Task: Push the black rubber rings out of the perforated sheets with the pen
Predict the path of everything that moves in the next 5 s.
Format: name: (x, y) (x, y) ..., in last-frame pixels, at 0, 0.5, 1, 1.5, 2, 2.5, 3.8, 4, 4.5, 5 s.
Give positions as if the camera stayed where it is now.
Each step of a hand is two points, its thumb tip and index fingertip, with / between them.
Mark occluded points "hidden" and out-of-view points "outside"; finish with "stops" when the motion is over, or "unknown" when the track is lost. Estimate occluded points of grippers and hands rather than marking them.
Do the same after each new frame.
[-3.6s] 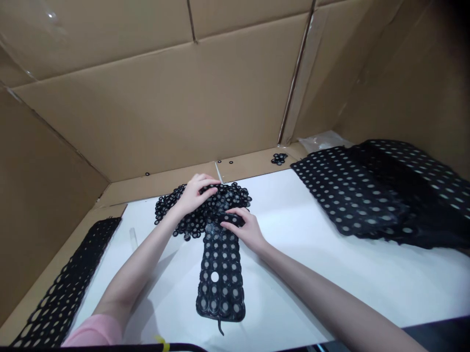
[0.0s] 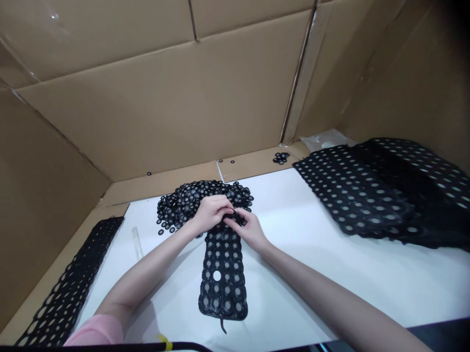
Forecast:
left hand: (233, 208)/(233, 214) (206, 179)/(209, 184) (214, 184)/(216, 181) (228, 216)/(228, 211) (226, 215)/(225, 215) (227, 216)/(223, 213) (219, 200)/(218, 203) (206, 182)/(207, 184) (206, 182)/(207, 181) (237, 219)/(239, 214)
right hand: (226, 218)/(227, 215) (226, 220)/(230, 205) (223, 224)/(224, 208) (229, 216)/(229, 212) (228, 217)/(229, 215) (228, 218)/(229, 214) (226, 222)/(232, 219) (227, 223)/(229, 218) (227, 220)/(227, 211) (228, 219)/(228, 214)

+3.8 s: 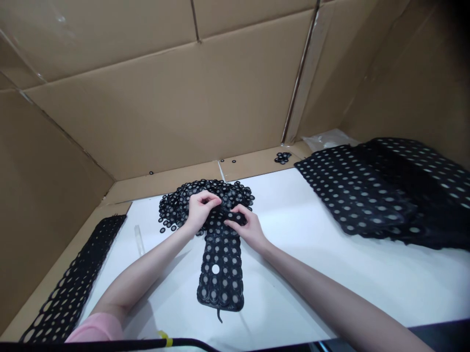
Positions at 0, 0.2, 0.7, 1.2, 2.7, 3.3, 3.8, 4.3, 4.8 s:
left hand: (220, 199)/(219, 202) (207, 181)/(207, 183) (207, 182)/(208, 180) (237, 218)/(239, 213) (233, 205)/(234, 211) (223, 194)/(224, 196) (208, 181)/(210, 183) (225, 220)/(227, 206) (223, 215)/(222, 218)
right hand: (226, 220)/(232, 218) (227, 221)/(230, 217) (227, 218)/(228, 210) (229, 218)/(228, 213) (227, 218)/(229, 218) (226, 218)/(229, 207) (230, 214)/(237, 191) (229, 218)/(228, 210) (229, 219)/(228, 216)

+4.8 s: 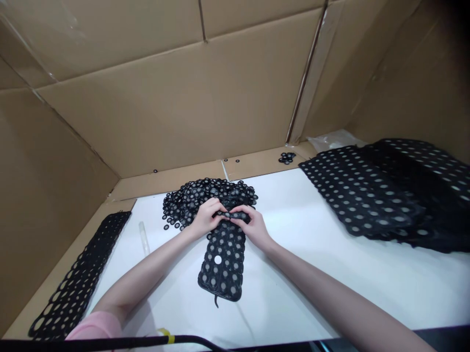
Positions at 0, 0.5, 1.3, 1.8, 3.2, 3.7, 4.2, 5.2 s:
left hand: (227, 213)/(225, 216) (228, 213)/(229, 203) (229, 211)/(230, 207) (229, 206)/(228, 209) (214, 181)/(218, 179) (231, 209)/(234, 209) (240, 215)/(239, 210) (233, 202)/(233, 208)
right hand: (233, 217)/(231, 214) (233, 217)/(232, 209) (231, 219)/(232, 212) (230, 219)/(234, 206) (230, 215)/(236, 202) (228, 218)/(234, 203) (232, 216)/(233, 214) (228, 219)/(231, 215)

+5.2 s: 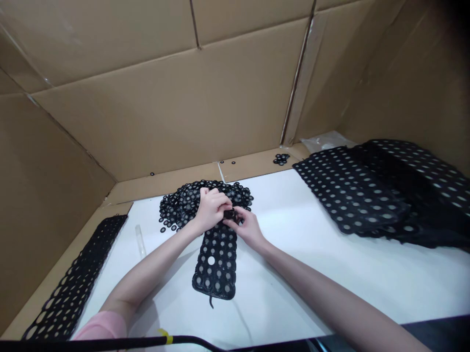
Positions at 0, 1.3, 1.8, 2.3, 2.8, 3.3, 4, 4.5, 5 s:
left hand: (228, 203)/(229, 210) (210, 190)/(213, 190) (225, 215)/(227, 207) (224, 214)/(224, 216) (224, 215)/(222, 216) (225, 214)/(226, 207) (219, 203)/(217, 203) (199, 181)/(201, 183) (206, 193)/(209, 191)
right hand: (225, 220)/(227, 217) (225, 220)/(225, 208) (230, 216)/(229, 207) (230, 217)/(227, 210) (229, 218)/(227, 212) (229, 217)/(229, 209) (229, 219)/(230, 210) (229, 218)/(229, 202) (228, 223)/(225, 206)

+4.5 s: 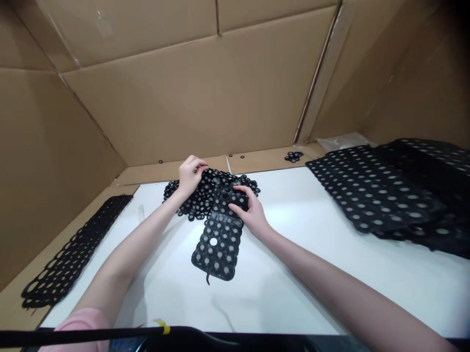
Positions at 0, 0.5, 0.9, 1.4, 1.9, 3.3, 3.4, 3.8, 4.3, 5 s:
left hand: (206, 165)/(207, 168) (211, 178)/(214, 176) (232, 206)/(236, 198) (235, 211)/(238, 205) (229, 204)/(232, 208) (190, 162)/(192, 163) (190, 164)/(194, 164) (204, 173)/(210, 171) (201, 171)/(205, 170) (205, 176)/(211, 169)
right hand: (232, 205)/(234, 189) (230, 210)/(230, 193) (230, 208)/(233, 197) (236, 212)/(233, 211) (229, 211)/(234, 216) (230, 213)/(229, 196) (231, 210)/(235, 186) (230, 209)/(228, 196) (229, 212)/(227, 198) (227, 214)/(229, 198)

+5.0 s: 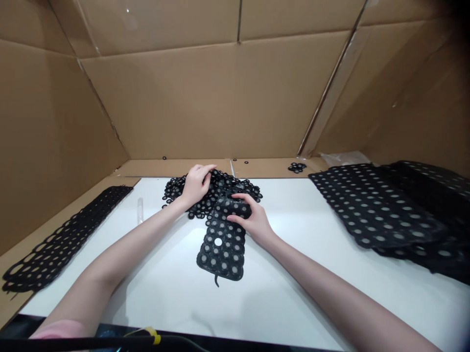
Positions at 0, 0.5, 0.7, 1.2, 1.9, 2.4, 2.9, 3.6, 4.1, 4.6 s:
left hand: (210, 174)/(217, 169) (235, 210)/(236, 198) (234, 208)/(234, 201) (220, 204)/(228, 207) (234, 201)/(232, 206) (217, 175)/(215, 178) (210, 171)/(215, 173) (205, 167)/(210, 166) (206, 164)/(209, 165) (239, 206)/(244, 201)
right hand: (229, 215)/(233, 199) (238, 208)/(239, 200) (237, 208)/(237, 203) (235, 211)/(235, 209) (235, 211)/(236, 206) (235, 214)/(234, 207) (233, 213)/(233, 204) (233, 213)/(234, 205) (233, 212)/(234, 204) (233, 209)/(237, 199)

